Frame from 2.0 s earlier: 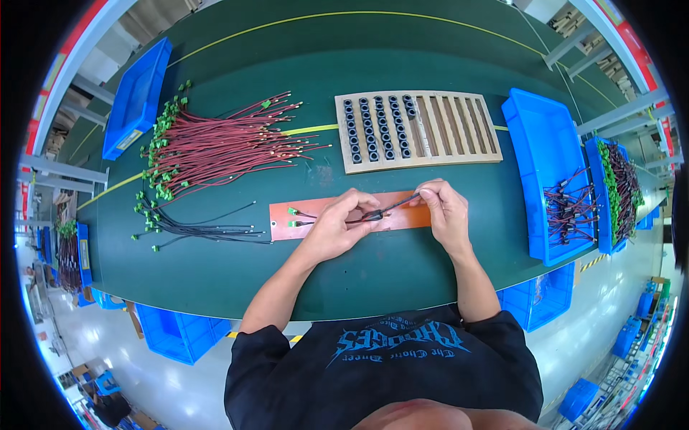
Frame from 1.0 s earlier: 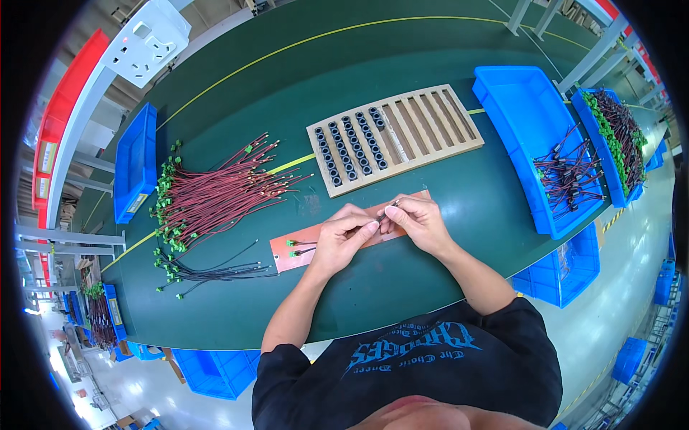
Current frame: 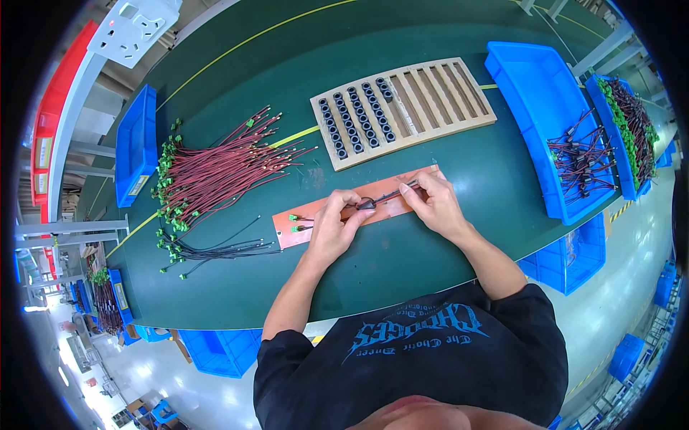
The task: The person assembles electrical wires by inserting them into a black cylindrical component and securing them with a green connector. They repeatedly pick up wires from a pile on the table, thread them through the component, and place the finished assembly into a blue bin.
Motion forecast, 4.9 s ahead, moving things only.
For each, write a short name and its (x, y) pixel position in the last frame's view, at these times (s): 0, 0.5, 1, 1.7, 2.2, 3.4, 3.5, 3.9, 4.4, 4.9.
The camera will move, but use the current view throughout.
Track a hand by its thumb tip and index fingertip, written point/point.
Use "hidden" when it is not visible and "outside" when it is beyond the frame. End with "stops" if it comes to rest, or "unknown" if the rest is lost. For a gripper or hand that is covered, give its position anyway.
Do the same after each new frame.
left hand: (367, 211)/(359, 199) (363, 213)/(364, 210) (362, 223)/(363, 221) (354, 204)/(358, 189) (370, 217)/(370, 215) (365, 215)/(353, 194) (365, 214)/(354, 194) (367, 210)/(357, 189) (370, 214)/(367, 200) (373, 210)/(372, 198)

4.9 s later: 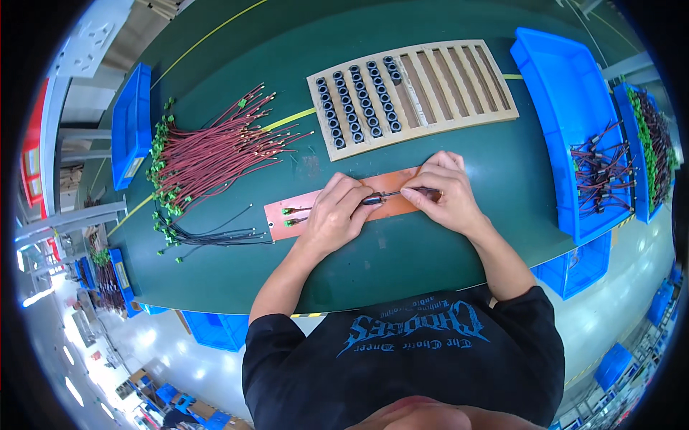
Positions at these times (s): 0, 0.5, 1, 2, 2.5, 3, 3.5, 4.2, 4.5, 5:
red and black wire pair with black ferrite core and green connectors: (371, 199) (371, 200) (373, 201) (373, 201) (354, 202) (367, 188) (367, 190) (362, 187) (362, 189) (309, 215)
left hand: (373, 205)/(371, 193) (373, 207)/(373, 191) (375, 207)/(373, 192) (372, 202)/(362, 159) (333, 170)/(340, 152) (341, 171)/(357, 161) (372, 202)/(360, 160) (334, 181)/(343, 152) (347, 184)/(353, 162) (361, 188)/(363, 170)
right hand: (407, 193)/(411, 190) (405, 194)/(408, 190) (398, 200)/(401, 194) (412, 214)/(408, 190) (368, 198)/(367, 186) (376, 197)/(373, 184) (364, 196)/(367, 191) (365, 204)/(363, 180) (365, 189)/(365, 180) (383, 200)/(392, 189)

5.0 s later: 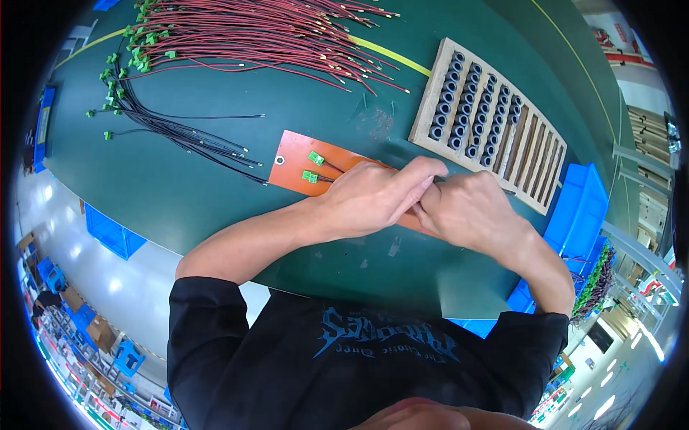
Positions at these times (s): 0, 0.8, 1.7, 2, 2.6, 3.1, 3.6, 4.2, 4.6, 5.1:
red and black wire pair with black ferrite core and green connectors: (328, 172) (433, 219) (434, 286) (433, 263) (426, 257) (417, 255) (421, 250) (424, 242) (417, 237) (424, 240)
left hand: (421, 190)/(437, 175) (432, 234)/(440, 213) (420, 289)/(429, 271) (424, 269)/(430, 251) (420, 240)/(437, 242) (422, 236)/(431, 249) (419, 224)/(434, 253) (426, 214)/(430, 250) (421, 201)/(421, 239) (429, 211)/(437, 242)
right hand: (425, 211)/(439, 206) (473, 226)/(477, 213) (477, 269)/(458, 258) (486, 227)/(460, 220) (486, 217)/(465, 204) (455, 215)/(433, 202) (442, 216)/(434, 217) (438, 223)/(435, 229) (421, 235)/(425, 222) (430, 235)/(439, 227)

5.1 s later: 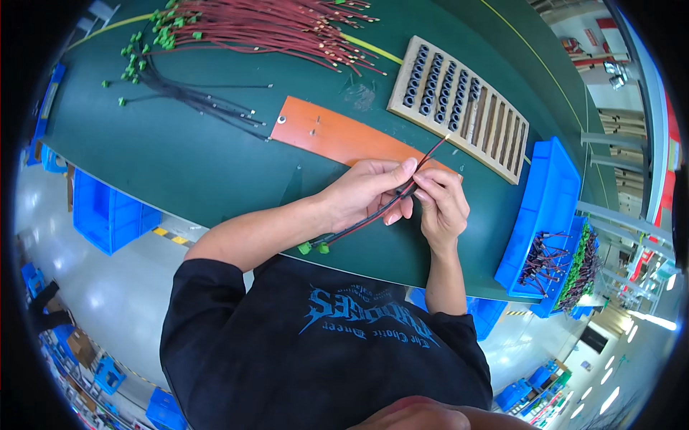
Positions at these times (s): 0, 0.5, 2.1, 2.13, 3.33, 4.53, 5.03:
red and black wire pair with black ferrite core and green connectors: (406, 188) (400, 203) (401, 182) (404, 182) (401, 175) (405, 178) (411, 176)
left hand: (407, 156)/(418, 189) (393, 192)/(399, 193) (398, 169)/(405, 167) (399, 171)/(406, 168) (393, 184)/(406, 168) (393, 186)/(405, 172) (395, 182)/(402, 175)
right hand: (411, 188)/(418, 175) (404, 197)/(431, 183) (424, 174)/(426, 162) (426, 174)/(428, 162) (422, 177)/(418, 174) (425, 180)/(425, 176) (421, 182)/(422, 171)

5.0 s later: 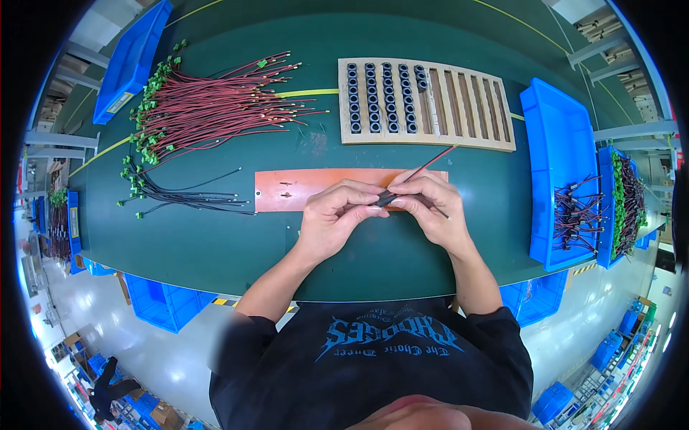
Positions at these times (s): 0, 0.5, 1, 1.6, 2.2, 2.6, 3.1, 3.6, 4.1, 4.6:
red and black wire pair with black ferrite core and green connectors: (384, 199) (384, 202) (379, 195) (381, 203) (384, 205) (394, 218) (378, 212) (377, 214) (382, 217) (381, 218)
left hand: (372, 210)/(375, 202) (371, 203)/(373, 199) (372, 206)/(372, 193) (379, 215)/(381, 193) (378, 212)/(389, 194) (384, 223)/(399, 208) (379, 228)/(377, 201) (375, 226)/(370, 208) (381, 230)/(388, 205) (386, 228)/(388, 207)
right hand: (397, 200)/(393, 190) (394, 202)/(388, 194) (389, 204)/(391, 191) (393, 199)/(392, 191) (431, 182)/(412, 181) (459, 170)/(438, 185) (403, 201)/(404, 166) (386, 227)/(379, 201) (392, 206)/(403, 189) (408, 188)/(400, 188)

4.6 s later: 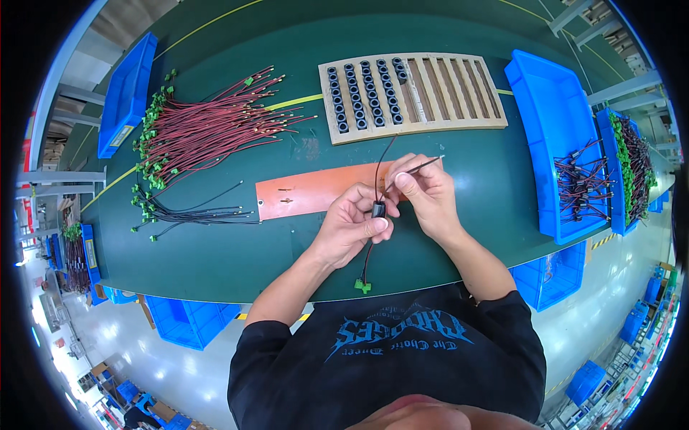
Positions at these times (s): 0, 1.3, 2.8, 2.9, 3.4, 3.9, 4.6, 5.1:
red and black wire pair with black ferrite core and green connectors: (378, 211) (382, 208) (389, 220) (388, 220) (380, 219) (388, 217) (402, 200) (445, 169)
left hand: (384, 219)/(384, 199) (383, 209)/(395, 204) (385, 207)/(406, 218) (381, 207)/(403, 216) (378, 205)/(394, 210) (387, 211)/(403, 214) (394, 213)/(408, 221) (402, 235)/(410, 234)
right hand: (400, 177)/(392, 179) (389, 173)/(394, 182) (405, 156)/(394, 174) (401, 156)/(388, 165) (392, 168)/(379, 171) (397, 161)/(390, 173) (430, 139)/(415, 147) (475, 116)/(457, 117)

